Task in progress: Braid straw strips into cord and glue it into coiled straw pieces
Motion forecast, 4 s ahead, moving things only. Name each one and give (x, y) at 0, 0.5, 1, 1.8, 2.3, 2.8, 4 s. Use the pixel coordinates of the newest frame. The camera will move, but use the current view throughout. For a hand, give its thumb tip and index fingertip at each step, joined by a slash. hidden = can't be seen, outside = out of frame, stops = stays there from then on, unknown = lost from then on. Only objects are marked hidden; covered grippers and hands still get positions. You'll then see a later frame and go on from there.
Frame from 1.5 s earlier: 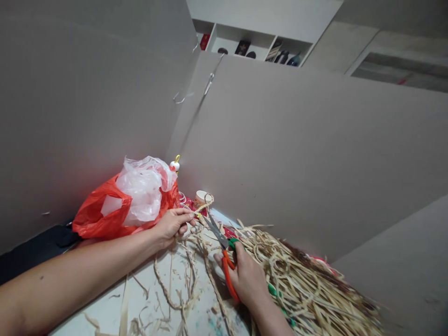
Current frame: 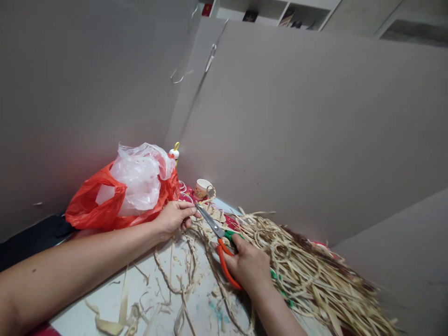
red and green handled scissors: (220, 233) (228, 231) (267, 225) (251, 226) (225, 230) (223, 230) (258, 226)
braided straw cord: (199, 235) (200, 232) (212, 259) (198, 250) (195, 246) (195, 245) (206, 265)
left hand: (200, 209)/(200, 216) (200, 212)/(203, 212) (220, 244)/(217, 240) (212, 222)/(210, 223) (199, 203)/(199, 203) (201, 206)/(201, 207) (221, 241)/(220, 241)
right hand: (217, 244)/(231, 249) (221, 239)/(230, 248) (234, 232)/(243, 235) (236, 229)/(238, 235) (224, 243)/(234, 245) (221, 242)/(235, 247) (230, 233)/(235, 235)

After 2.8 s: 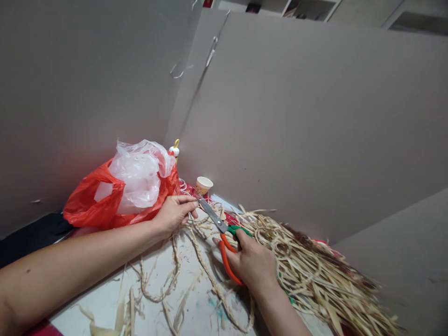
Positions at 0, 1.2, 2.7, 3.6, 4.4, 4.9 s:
red and green handled scissors: (223, 228) (258, 224) (223, 226) (244, 224) (288, 223) (273, 221)
braided straw cord: (195, 243) (205, 262) (196, 245) (197, 248) (210, 273) (219, 249)
left hand: (201, 204)/(200, 204) (220, 238)/(219, 239) (197, 203)/(200, 201) (204, 207)/(207, 208) (221, 245)/(215, 250) (224, 247)/(218, 258)
right hand: (221, 240)/(235, 245) (230, 231)/(234, 233) (223, 238)/(234, 243) (227, 230)/(234, 241) (250, 224)/(260, 229) (240, 227)/(249, 231)

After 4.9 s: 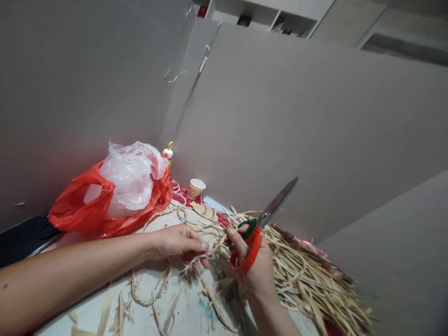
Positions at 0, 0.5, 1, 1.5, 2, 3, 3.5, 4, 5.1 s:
red and green handled scissors: (260, 222) (257, 225) (262, 223) (272, 225) (261, 228) (214, 230) (216, 228) (215, 229) (225, 233)
braided straw cord: (210, 250) (211, 247) (212, 247) (215, 241) (214, 246) (188, 250) (188, 249) (187, 248) (191, 259)
left hand: (214, 248)/(208, 259) (213, 251)/(209, 249) (213, 249)/(212, 258) (210, 233)/(209, 243) (211, 250)/(209, 254) (188, 207)/(190, 204) (188, 208)/(193, 205) (188, 209)/(191, 205) (200, 228)/(211, 225)
right hand: (230, 228)/(239, 231) (225, 231)/(235, 234) (229, 228)/(238, 233) (237, 226)/(246, 232) (228, 230)/(238, 234) (215, 241)/(223, 242) (217, 239)/(225, 241) (215, 240)/(225, 244) (215, 237)/(222, 241)

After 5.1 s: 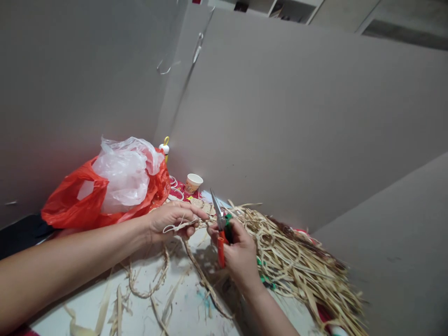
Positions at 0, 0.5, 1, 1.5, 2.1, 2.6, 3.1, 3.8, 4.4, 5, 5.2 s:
red and green handled scissors: (221, 226) (227, 221) (237, 216) (192, 236) (193, 232) (196, 230) (197, 230) (245, 224) (238, 227) (237, 214) (236, 211)
braided straw cord: (188, 252) (190, 255) (182, 237) (184, 182) (185, 183) (185, 185) (185, 185) (192, 197) (201, 214) (189, 250) (189, 248)
left hand: (196, 221)/(207, 218) (206, 224)/(207, 224) (188, 193)/(184, 195) (174, 180)/(173, 181) (178, 182)/(176, 183) (181, 184)/(178, 185) (180, 186)/(179, 185) (189, 186)/(182, 190) (196, 194)/(190, 199) (210, 215)/(209, 220) (204, 212)/(203, 211)
right hand: (211, 230)/(218, 233) (205, 236)/(212, 233) (226, 226)/(219, 241) (197, 245)/(185, 266) (199, 237)/(185, 262) (206, 232)/(188, 262) (208, 232)/(191, 265) (212, 229)/(216, 236) (210, 232)/(210, 236) (218, 231)/(217, 249) (219, 226)/(216, 236)

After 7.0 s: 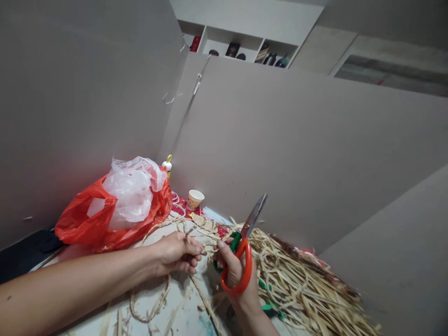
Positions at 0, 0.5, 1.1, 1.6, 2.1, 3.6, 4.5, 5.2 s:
red and green handled scissors: (244, 233) (222, 235) (199, 247) (199, 248) (202, 246) (196, 267) (198, 280) (198, 280)
braided straw cord: (207, 250) (205, 249) (196, 196) (200, 199) (203, 203) (179, 228) (187, 255) (396, 248)
left hand: (209, 252)/(202, 251) (205, 248)/(201, 246) (185, 211)/(183, 209) (186, 209)/(185, 208) (187, 211)/(188, 211) (179, 201)/(177, 199) (236, 212)/(222, 222) (230, 189)/(219, 196)
right hand: (221, 240)/(225, 243) (212, 239)/(216, 252) (209, 252)/(193, 279) (211, 249)/(196, 286) (216, 247)/(201, 284) (202, 280)/(212, 277) (232, 189)/(220, 200) unknown

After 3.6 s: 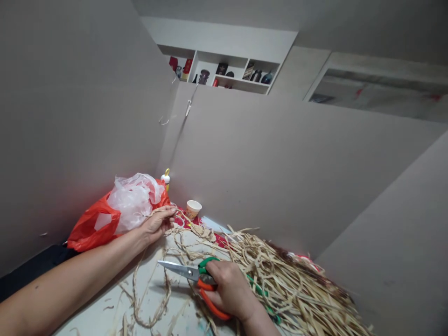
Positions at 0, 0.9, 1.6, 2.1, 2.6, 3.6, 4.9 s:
red and green handled scissors: (194, 273) (199, 286) stops
braided straw cord: (178, 237) (182, 259) (345, 244) (231, 261) (269, 230) (278, 237) (351, 228)
left hand: (177, 212)/(175, 210) (220, 220)/(211, 230) (218, 200)/(210, 207) (260, 224)/(249, 234) (256, 230)/(256, 235) (254, 187)/(233, 195) (312, 165)/(281, 177)
right hand: (200, 286)/(210, 283) (216, 201)/(209, 210) outside (271, 225)/(258, 229) (328, 220)/(358, 232) outside outside

